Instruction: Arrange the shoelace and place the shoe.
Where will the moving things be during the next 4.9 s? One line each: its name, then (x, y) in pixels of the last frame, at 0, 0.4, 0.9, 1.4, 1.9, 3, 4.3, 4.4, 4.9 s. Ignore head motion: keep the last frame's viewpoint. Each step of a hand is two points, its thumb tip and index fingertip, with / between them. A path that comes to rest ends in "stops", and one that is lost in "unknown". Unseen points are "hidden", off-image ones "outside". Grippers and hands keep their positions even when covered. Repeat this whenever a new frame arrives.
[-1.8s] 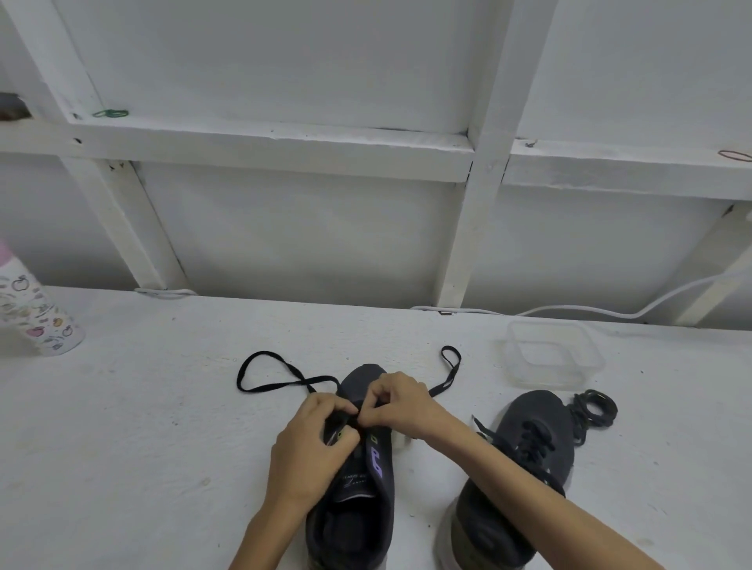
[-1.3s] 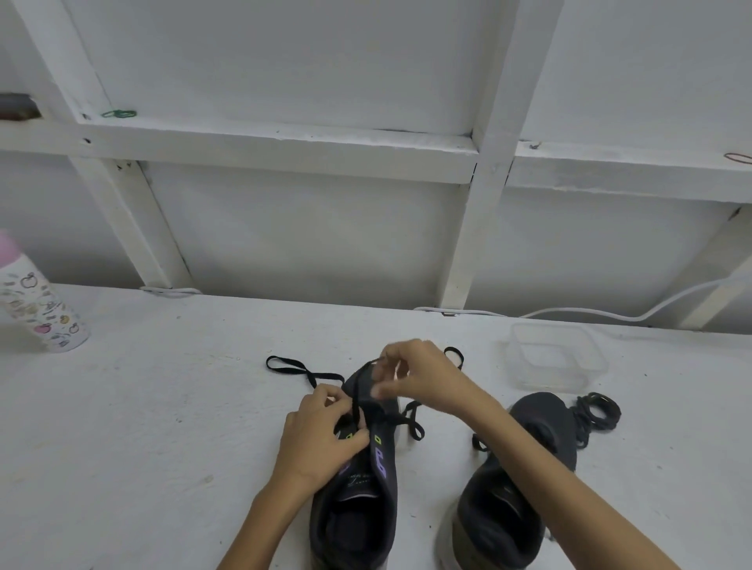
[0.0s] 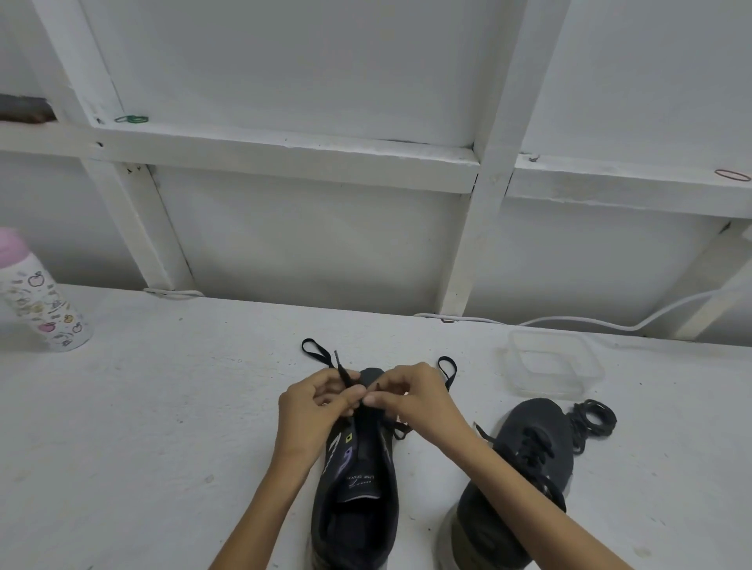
flat black shoelace: (350, 383) (359, 388) (359, 388) (378, 306) (385, 385) (377, 366) (375, 355) (375, 355) (379, 359)
left hand: (362, 387)/(359, 377) (374, 398)/(378, 405) (391, 418)/(391, 405) (391, 420)/(388, 408) (382, 378)/(395, 377) (382, 381)/(393, 384) (388, 369)/(394, 371) (381, 363)/(385, 367) (384, 350)/(387, 347)
right hand: (364, 397)/(367, 397) (369, 389)/(364, 384) (368, 389)/(369, 389) (387, 230)/(390, 234) (365, 366)/(388, 387) (372, 344)/(396, 367) (368, 349)/(370, 358) (372, 340)/(370, 335) (370, 363)/(374, 375)

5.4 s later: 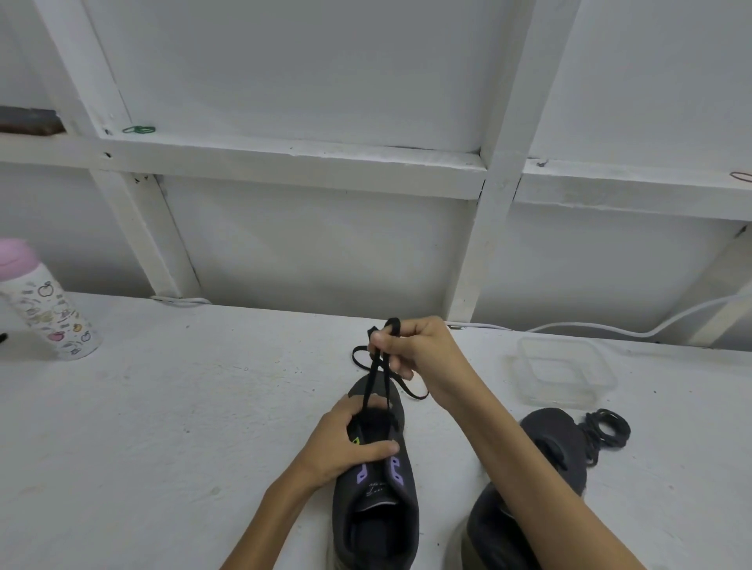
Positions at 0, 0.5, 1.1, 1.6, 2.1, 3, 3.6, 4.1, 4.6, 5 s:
flat black shoelace: (378, 365) (379, 361) (374, 418) (376, 422) (377, 416) (378, 419) (372, 420) stops
left hand: (398, 446)/(391, 402) (406, 420)/(397, 393) (236, 409)/(236, 398) (342, 382)/(361, 373) (326, 378)/(326, 378) (346, 443)/(351, 442) (347, 443)/(351, 448) (357, 436)/(354, 441) (361, 428)/(354, 434) (356, 429)/(353, 437)
right hand: (373, 335)/(373, 348) (364, 338)/(378, 338) (502, 390)/(481, 382) (403, 347)/(412, 339) (416, 365)/(407, 354) (405, 440)/(398, 444) (398, 429)/(397, 433) (376, 442)/(370, 449) (380, 447)/(374, 444) (375, 450)/(370, 446)

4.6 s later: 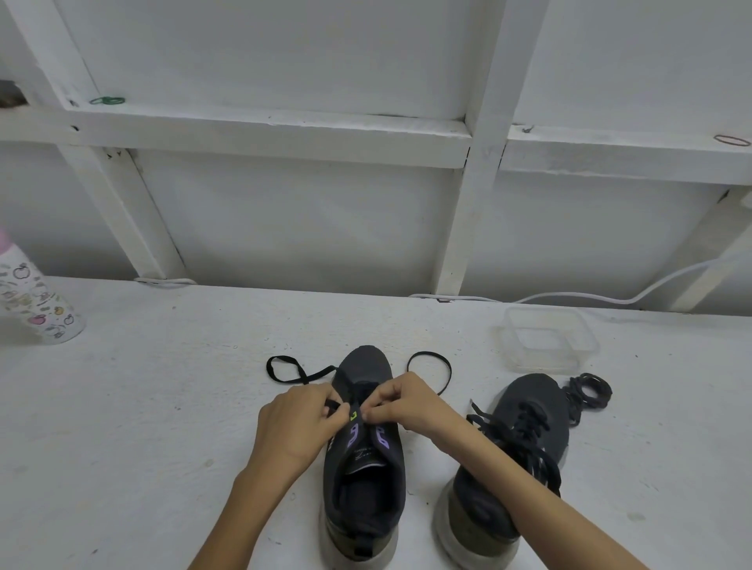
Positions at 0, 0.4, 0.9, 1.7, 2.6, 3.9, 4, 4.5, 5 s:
flat black shoelace: (358, 393) (359, 393) (360, 392) (356, 404) (379, 398) (368, 387) (365, 381) (372, 384) (376, 377)
left hand: (350, 397)/(343, 403) (345, 399)/(342, 406) (357, 407)/(348, 413) (368, 413)/(371, 394) (381, 415)/(377, 404) (373, 381)/(373, 373) (381, 381)/(368, 364) (389, 392)/(385, 325) (399, 407)/(396, 398)
right hand: (370, 416)/(363, 413) (365, 418)/(359, 414) (361, 422)/(353, 413) (368, 408)/(368, 408) (389, 422)/(401, 420) (367, 389)/(368, 388) (371, 384)/(372, 384) (374, 377)/(370, 374) (377, 352)/(381, 354)

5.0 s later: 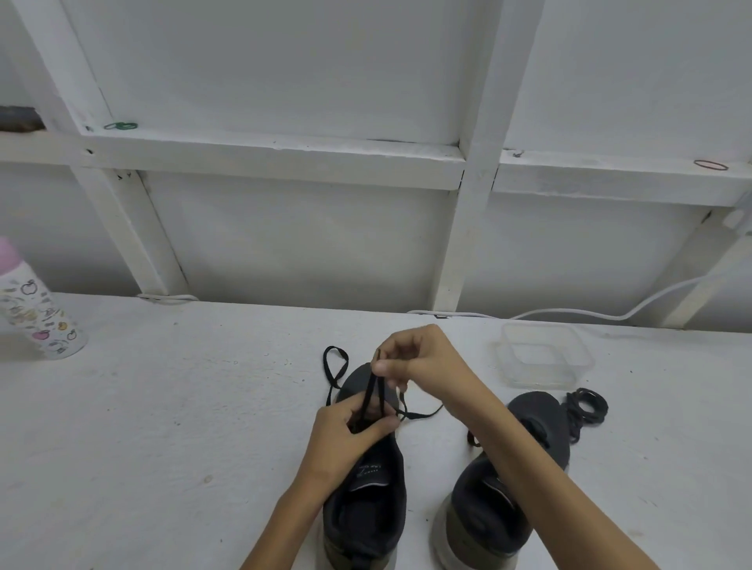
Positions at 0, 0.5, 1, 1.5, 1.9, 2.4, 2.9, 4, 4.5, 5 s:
black sneaker with purple and green eyelets: (368, 470) (368, 468) (368, 471) (367, 467) (366, 463) (369, 467) (375, 463) (373, 452) stops
flat black shoelace: (375, 390) (375, 327) (362, 387) (388, 291) (370, 363) (375, 358) (372, 352) (377, 413) (375, 414) (378, 406)
left hand: (397, 420)/(395, 412) (386, 404)/(392, 414) (387, 406)/(393, 402) (390, 415)/(389, 405) (376, 356)/(380, 361) (398, 427)/(383, 387) (397, 433)/(375, 392) (276, 402)/(263, 377) (350, 356)/(354, 361) (326, 394)/(339, 392)
right hand: (376, 366)/(380, 368) (392, 230)/(394, 222) (361, 385)/(371, 389) (401, 195)/(403, 204) (385, 367)/(400, 377) (363, 366)/(370, 373) (361, 335)/(367, 345) (439, 358)/(443, 358) (396, 336)/(392, 339) (398, 375)/(398, 378)

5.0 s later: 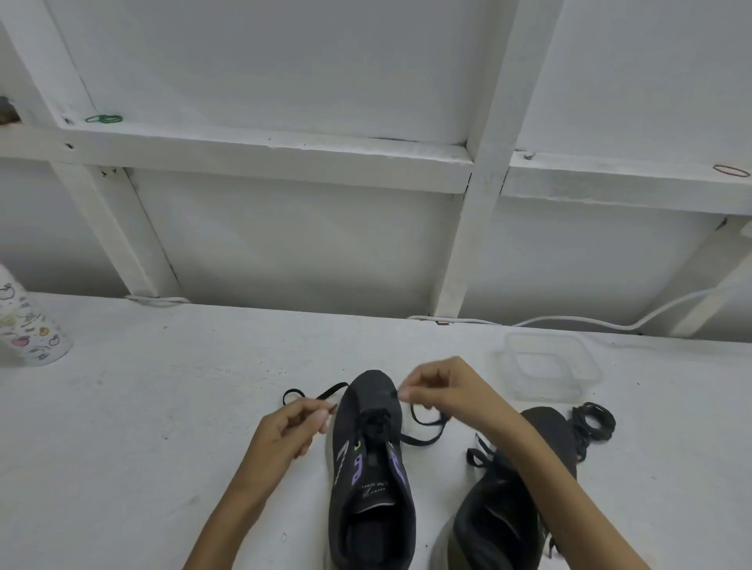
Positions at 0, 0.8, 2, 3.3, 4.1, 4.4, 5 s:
flat black shoelace: (377, 427) (375, 432) (371, 433) (377, 442) stops
left hand: (322, 413)/(335, 411) (342, 458)/(349, 455) (377, 463)/(375, 445) (379, 450)/(379, 457) (365, 434)/(374, 426) (372, 448)/(375, 431) (371, 448)/(372, 431)
right hand: (399, 394)/(399, 397) (385, 454)/(389, 459) (366, 460)/(368, 469) (399, 461)/(379, 444) (368, 448)/(365, 452) stops

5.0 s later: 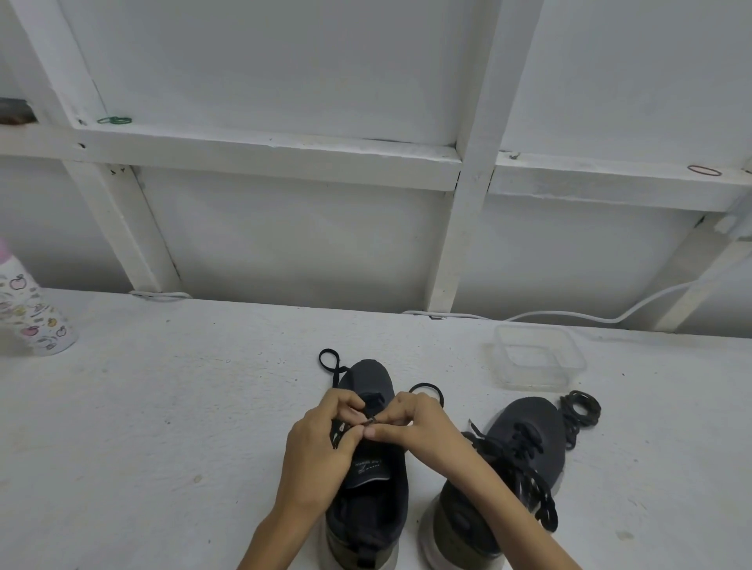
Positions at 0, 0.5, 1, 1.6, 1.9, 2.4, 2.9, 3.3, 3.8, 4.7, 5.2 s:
flat black shoelace: (367, 417) (369, 414) (369, 414) (368, 381) (381, 326) (375, 394) (376, 363) (384, 312) (367, 376) (370, 365) (377, 405)
left hand: (365, 427)/(365, 408) (374, 426)/(359, 405) (385, 439)/(382, 399) (383, 424)/(388, 414) (386, 425)/(388, 420) (386, 409)/(390, 400) (389, 426)/(391, 412) (389, 422)/(392, 410) (375, 338)/(384, 345) (402, 444)/(381, 393) (329, 387)/(335, 370)
right hand: (358, 425)/(358, 431) (358, 423)/(366, 424) (363, 418)/(369, 426) (369, 339)/(373, 349) (398, 223)/(396, 226) (366, 389)/(391, 407) (375, 333)/(383, 337) (393, 233)/(391, 236) (371, 366)/(372, 387) (361, 350)/(367, 364) (440, 369)/(423, 327)

